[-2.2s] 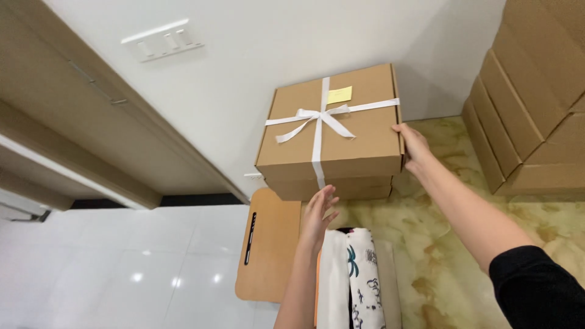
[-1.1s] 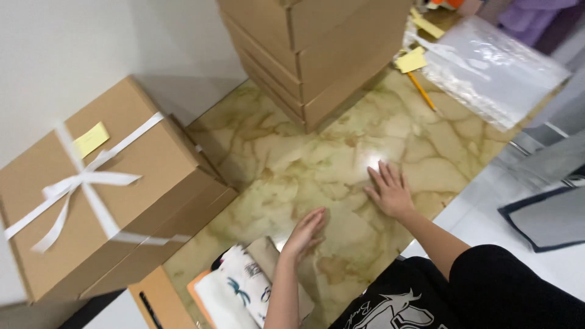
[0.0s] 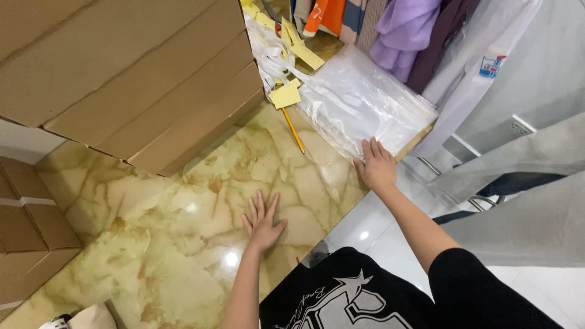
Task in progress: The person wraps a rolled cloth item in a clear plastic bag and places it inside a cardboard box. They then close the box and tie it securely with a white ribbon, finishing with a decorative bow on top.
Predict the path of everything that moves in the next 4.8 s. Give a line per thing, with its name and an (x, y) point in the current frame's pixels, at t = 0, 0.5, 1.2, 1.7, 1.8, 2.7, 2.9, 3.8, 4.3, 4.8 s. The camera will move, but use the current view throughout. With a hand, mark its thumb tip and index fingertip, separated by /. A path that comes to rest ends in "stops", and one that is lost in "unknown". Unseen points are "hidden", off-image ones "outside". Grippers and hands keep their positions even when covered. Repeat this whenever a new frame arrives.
clear plastic zip bag: (366, 102) (366, 102) (368, 101) (365, 108) (364, 109) (382, 142) (402, 186) (439, 284) (448, 259) (443, 271)
left hand: (287, 220)/(278, 193) (290, 217)/(278, 191) (289, 215)/(277, 190) (290, 214)/(278, 189) (290, 215)/(277, 190) (331, 203)/(311, 170) (334, 230)/(359, 213) (445, 258)/(420, 206) (457, 229)/(455, 215) (452, 225)/(447, 224)
right hand: (354, 159)/(365, 140) (360, 148)/(362, 142) (365, 143)/(364, 127) (397, 134)/(415, 115) (399, 135)/(415, 118) (437, 154)/(446, 131) (469, 208)/(486, 172) (455, 258)/(450, 241) (467, 222)/(458, 210) (446, 221)/(438, 212)

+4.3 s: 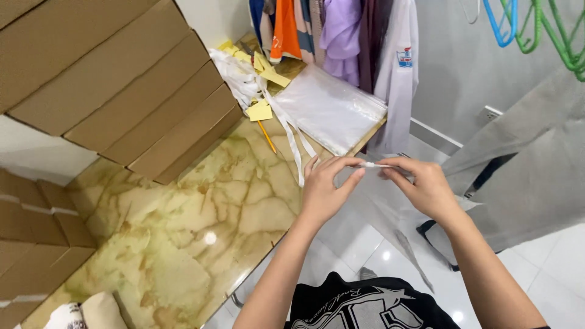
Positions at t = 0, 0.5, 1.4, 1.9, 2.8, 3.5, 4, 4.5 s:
clear plastic zip bag: (379, 208) (379, 220) (321, 219) (339, 210) (358, 225) (371, 236) stops
left hand: (365, 171)/(367, 163) (363, 170)/(362, 171) (250, 225)/(259, 228) (264, 237)/(263, 232) (349, 218)/(345, 213) (356, 231)/(354, 218) (364, 228)/(363, 214) (370, 229)/(366, 225)
right hand: (384, 171)/(376, 163) (367, 173)/(361, 167) (352, 177)/(355, 176) (383, 152)/(379, 156) (378, 178)/(381, 175) (377, 176)/(378, 170) (386, 167)/(385, 165) (390, 163)/(389, 164)

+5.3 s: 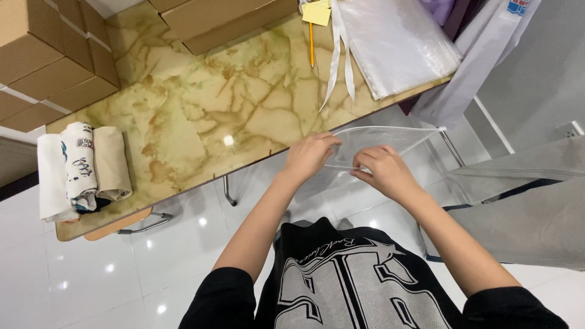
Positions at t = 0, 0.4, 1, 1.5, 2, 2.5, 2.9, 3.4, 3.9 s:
clear plastic zip bag: (366, 164) (392, 183) (429, 208) (544, 181) (383, 103) (261, 107) (141, 103) (137, 93) (179, 94)
left hand: (330, 152)/(338, 145) (342, 162)/(367, 141) (394, 172)/(427, 154) (464, 198)/(508, 213) (393, 209)/(414, 187) (295, 162)/(302, 150) (233, 155)/(239, 131) (188, 142)/(180, 121) (84, 176)/(71, 182)
right hand: (356, 173)/(358, 170) (357, 170)/(363, 169) (401, 198)/(408, 191) outside/(570, 120) (395, 89)/(345, 81) (256, 97)/(235, 107) (137, 78)/(110, 92) (194, 61)/(162, 75) (229, 60)/(225, 59)

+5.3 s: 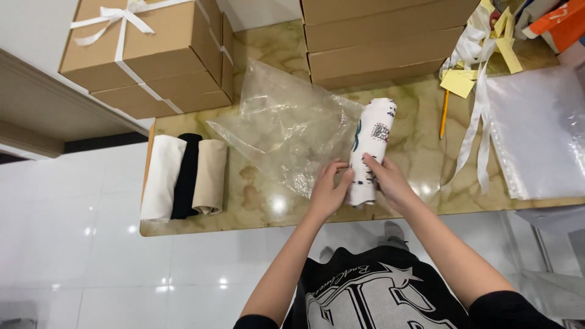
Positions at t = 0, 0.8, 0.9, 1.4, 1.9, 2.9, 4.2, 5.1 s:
clear plastic zip bag: (292, 133) (293, 131) (300, 132) (325, 137) (324, 149) (311, 152) (328, 163) (345, 171)
rolled white patterned cloth: (370, 151) (413, 152) (409, 160) (371, 157) (339, 158) (286, 150) (281, 140) (281, 140)
left hand: (353, 170)/(348, 166) (342, 186)/(343, 177) (341, 185)/(342, 171) (352, 190)/(362, 168) (345, 214)/(347, 206) (321, 212)/(296, 209) (331, 231)/(300, 230) (306, 203)/(280, 196)
right hand: (362, 153)/(361, 155) (423, 153)/(408, 136) (422, 161)/(404, 152) (378, 155)/(364, 153) (348, 168)/(339, 151) (295, 180)/(286, 160) (365, 172)/(353, 156) (354, 142)/(339, 130)

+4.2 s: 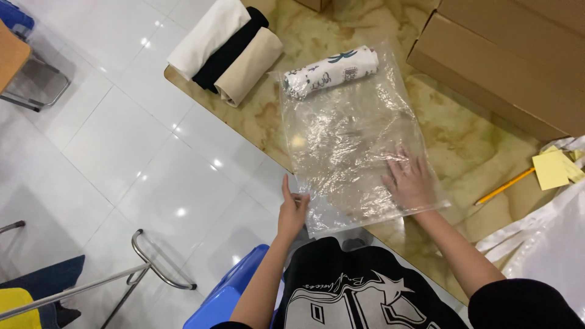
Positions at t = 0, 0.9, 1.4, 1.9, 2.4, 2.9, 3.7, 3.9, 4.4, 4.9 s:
clear plastic zip bag: (355, 142) (361, 162) (351, 142) (351, 143) (353, 150) (356, 158) (358, 161) stops
left hand: (308, 198)/(284, 176) (307, 159)/(289, 135) (321, 129)/(314, 104) (311, 134)/(298, 113) (373, 192)/(367, 167) (436, 254)/(439, 206) (422, 198)/(421, 194) (419, 198)/(418, 200) (422, 201)/(419, 204) (420, 196)/(419, 199)
right hand: (381, 177)/(384, 154) (393, 143)/(391, 120) (314, 120)/(317, 101) (378, 118)/(385, 101) (387, 182)/(395, 160) (441, 217)/(442, 195) (420, 202)/(421, 198) (419, 197)/(419, 197) (421, 191)/(419, 191) (415, 186)/(421, 189)

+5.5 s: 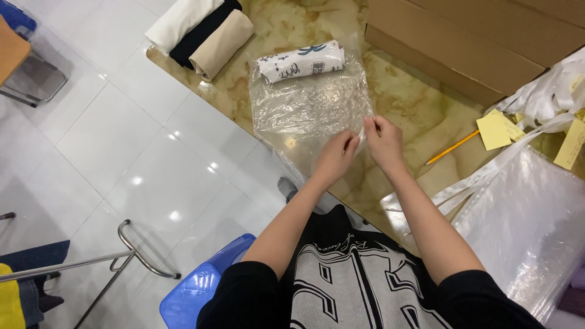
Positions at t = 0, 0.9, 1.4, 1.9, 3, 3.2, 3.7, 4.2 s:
clear plastic zip bag: (311, 108) (311, 105) (316, 111) (314, 114) (325, 125) (325, 125) (327, 125) (297, 51)
rolled white patterned cloth: (301, 62) (301, 62) (301, 62) (301, 62) (301, 62) (301, 62) (301, 62) (284, 53)
left hand: (360, 137)/(357, 144) (311, 164)/(311, 149) (267, 186)/(276, 182) (330, 144)/(325, 145) (254, 155)/(260, 155) (266, 147)/(260, 146) (267, 136)/(267, 140) (214, 32)/(223, 41)
right hand: (367, 119)/(365, 130) (390, 65)/(390, 89) (392, 90)/(387, 111) (394, 99)/(384, 114) (390, 123)/(385, 130) (386, 105)/(387, 102) (375, 103)/(380, 108) (374, 10)/(373, 16)

